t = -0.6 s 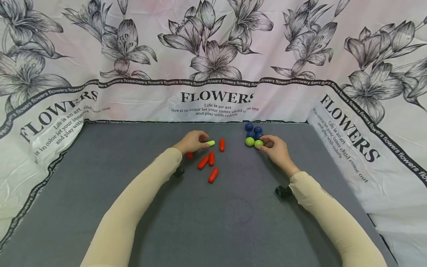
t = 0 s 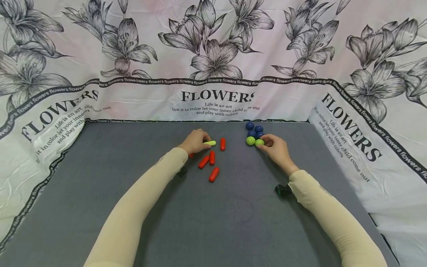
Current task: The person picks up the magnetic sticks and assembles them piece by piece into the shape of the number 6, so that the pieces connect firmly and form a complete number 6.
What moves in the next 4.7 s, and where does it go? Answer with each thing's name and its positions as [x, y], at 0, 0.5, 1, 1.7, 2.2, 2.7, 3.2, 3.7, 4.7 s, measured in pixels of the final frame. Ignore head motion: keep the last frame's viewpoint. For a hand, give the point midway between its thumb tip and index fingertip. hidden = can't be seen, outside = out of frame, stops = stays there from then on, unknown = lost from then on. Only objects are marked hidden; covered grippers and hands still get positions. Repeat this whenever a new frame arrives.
lime green magnetic stick: [209, 143] [214, 143] [220, 160] [219, 168] [221, 171] [223, 173] [225, 172] [229, 171] [244, 165]
lime green magnetic ball: [260, 143] [260, 144] [257, 149] [241, 167] [237, 170] [236, 172] [238, 172] [242, 172] [257, 166]
left hand: [214, 144] [219, 145] [224, 162] [224, 170] [226, 173] [227, 174] [230, 174] [227, 172] [246, 140]
right hand: [262, 142] [263, 141] [258, 147] [244, 166] [241, 169] [240, 170] [239, 171] [243, 171] [258, 164]

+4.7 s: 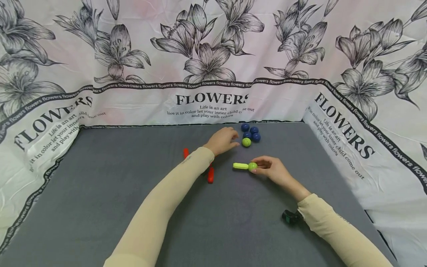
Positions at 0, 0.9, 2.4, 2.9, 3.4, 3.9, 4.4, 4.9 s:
lime green magnetic ball: [246, 142] [248, 142] [220, 149] [216, 163] [219, 164] stops
left hand: [242, 142] [249, 146] [222, 151] [219, 164] [222, 166] [224, 167] [224, 161] [223, 142]

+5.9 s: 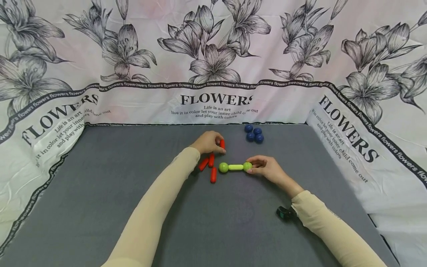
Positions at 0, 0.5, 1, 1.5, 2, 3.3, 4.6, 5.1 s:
red magnetic stick: [222, 145] [228, 141] [231, 175] [221, 179] [221, 184] [196, 166] stops
red magnetic stick: [213, 175] [213, 175] [213, 175] [213, 175] [213, 175] [213, 175] [219, 177] [222, 179]
left hand: [228, 145] [233, 143] [237, 175] [228, 181] [226, 180] [206, 158] [225, 174] [227, 176]

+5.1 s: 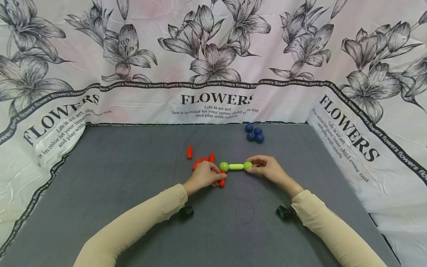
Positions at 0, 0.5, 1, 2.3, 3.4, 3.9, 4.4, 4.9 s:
blue magnetic ball: [260, 138] [260, 138] [260, 138] [259, 137] [250, 158] [236, 184] [229, 193] [227, 194]
right hand: [250, 165] [250, 165] [250, 165] [263, 136] [252, 157] [239, 183] [232, 192] [230, 193]

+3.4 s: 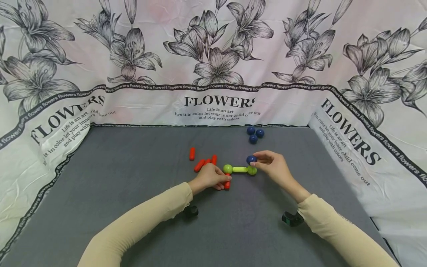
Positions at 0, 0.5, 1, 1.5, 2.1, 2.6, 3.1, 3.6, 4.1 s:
blue magnetic ball: [252, 160] [238, 186] [231, 194] stops
left hand: [232, 180] [233, 180] [233, 180] [233, 180] [233, 180] [233, 180] [230, 177] [220, 159] [220, 160]
right hand: [254, 159] [240, 185] [233, 194] stops

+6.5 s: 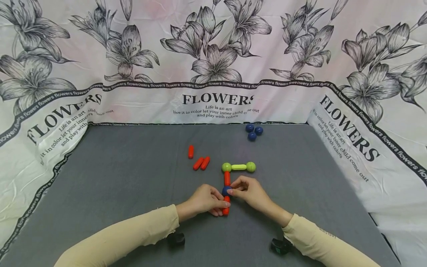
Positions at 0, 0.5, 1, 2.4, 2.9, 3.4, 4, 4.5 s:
blue magnetic ball: [252, 136] [252, 136] [252, 136] [252, 137] [251, 136] [251, 137] [249, 140] [238, 169]
right hand: [233, 189] [232, 189] [233, 189] [256, 132] [254, 134] [254, 134] [252, 139] [242, 168]

